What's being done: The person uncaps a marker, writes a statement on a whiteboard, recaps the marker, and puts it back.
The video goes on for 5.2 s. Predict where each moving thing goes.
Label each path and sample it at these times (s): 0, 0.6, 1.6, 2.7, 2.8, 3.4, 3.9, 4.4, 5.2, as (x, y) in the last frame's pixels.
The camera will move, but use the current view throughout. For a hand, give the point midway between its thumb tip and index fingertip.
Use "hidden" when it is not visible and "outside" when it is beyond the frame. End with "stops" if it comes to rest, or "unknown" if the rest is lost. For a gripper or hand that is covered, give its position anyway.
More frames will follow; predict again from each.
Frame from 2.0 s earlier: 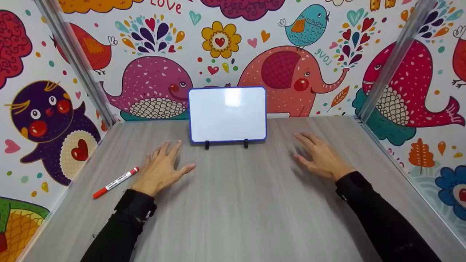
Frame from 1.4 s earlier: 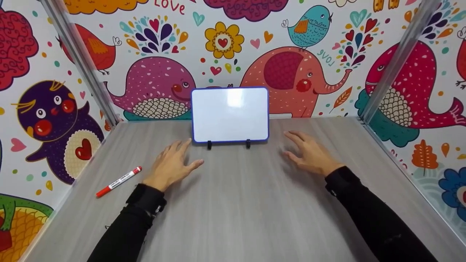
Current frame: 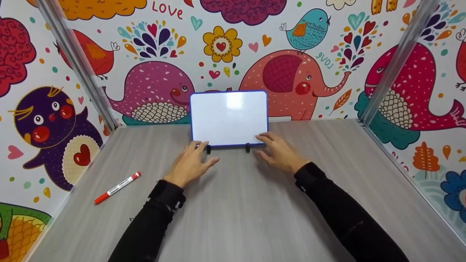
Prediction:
blue-framed whiteboard: (229, 119) (229, 119) (229, 120) (229, 122) (229, 122) (230, 125) (232, 129) (233, 131) (236, 138)
left hand: (212, 153) (216, 153) (218, 155) (215, 158) (214, 158) (214, 162) (213, 164) (214, 167) (215, 173)
right hand: (256, 149) (247, 150) (244, 151) (244, 152) (245, 152) (247, 155) (249, 158) (252, 161) (255, 169)

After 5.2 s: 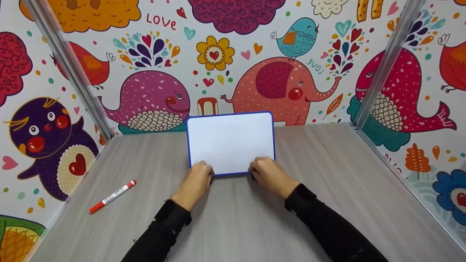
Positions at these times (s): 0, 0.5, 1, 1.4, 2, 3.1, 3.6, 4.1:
blue-framed whiteboard: (231, 144) (233, 148) (235, 151) (237, 154) (239, 159) stops
left hand: (210, 179) (211, 183) (213, 189) (215, 193) (217, 198) (214, 193) (201, 184) (181, 173)
right hand: (250, 175) (252, 179) (256, 184) (258, 189) (262, 193) (262, 193) (263, 191) (263, 188)

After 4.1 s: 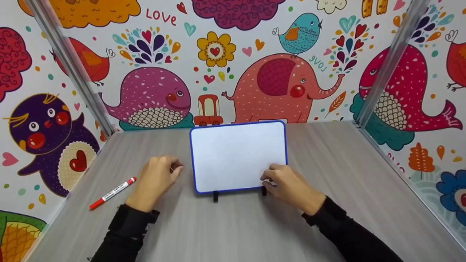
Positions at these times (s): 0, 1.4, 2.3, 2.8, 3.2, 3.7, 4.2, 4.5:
white marker with red end: (116, 191) (121, 189) (121, 189) (120, 190) (124, 187) (137, 178) (148, 172) (155, 169)
left hand: (180, 171) (125, 185) (117, 197) (114, 198) (120, 194) (134, 184) (146, 178) (153, 176)
right hand: (263, 187) (263, 174) (256, 168) (249, 166) (243, 165) (234, 166) (226, 167) (222, 168)

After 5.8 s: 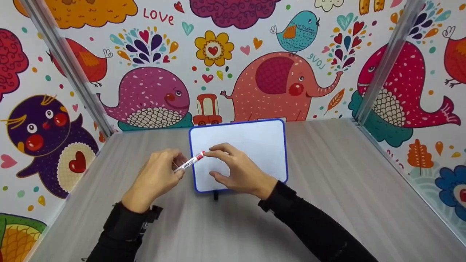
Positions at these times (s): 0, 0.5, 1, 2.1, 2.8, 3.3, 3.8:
white marker with red end: (186, 165) (195, 167) (202, 167) (211, 165) (224, 162) (231, 162) (236, 164)
red marker cap: hidden hidden hidden (194, 171) (205, 168) (212, 168) (216, 170)
left hand: (184, 172) (193, 172) (201, 173) (206, 171) (211, 172) (216, 175) (222, 178)
right hand: (206, 168) (204, 168) (208, 171) (218, 168) (232, 164) (240, 165) (245, 167)

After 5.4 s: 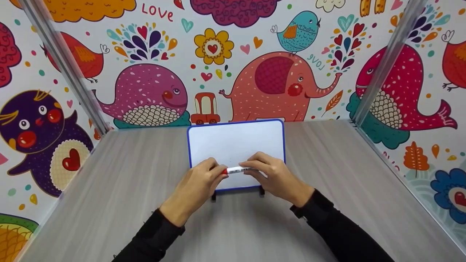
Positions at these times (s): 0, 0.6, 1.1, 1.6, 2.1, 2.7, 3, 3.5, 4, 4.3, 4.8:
white marker with red end: (241, 170) (243, 168) (251, 160) (270, 145) (270, 145) (270, 145) (270, 146) (269, 147) (267, 149) (266, 150) (263, 154)
red marker cap: (224, 172) (225, 171) (215, 170) (194, 159) (186, 158) (167, 159) (163, 162) (161, 173) (160, 179) (161, 180) (163, 181)
left hand: (226, 179) (227, 178) (214, 174) (197, 165) (192, 162) (172, 161) (168, 165) (163, 179) (161, 187) stops
right hand: (242, 174) (244, 173) (256, 164) (274, 149) (274, 150) (273, 151) (273, 151) (272, 152) (270, 153) (269, 155) (265, 158)

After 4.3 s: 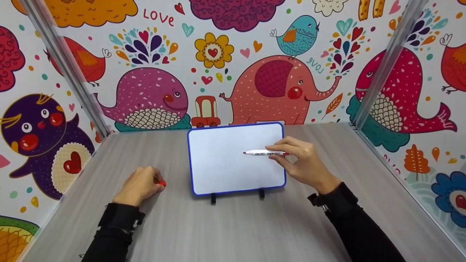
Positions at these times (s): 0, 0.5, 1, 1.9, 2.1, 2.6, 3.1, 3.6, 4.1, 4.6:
white marker with red end: (266, 153) (262, 156) (260, 159) (252, 167) (250, 170) (242, 178) (238, 184) (240, 183) (242, 176) (245, 175)
left hand: (161, 190) (162, 188) (166, 172) (205, 167) (216, 173) (230, 186) (233, 192) (234, 191) (234, 186) (236, 186)
right hand: (268, 158) (264, 161) (262, 163) (255, 172) (253, 175) (245, 183) (241, 189) (240, 188) (241, 177) (240, 179)

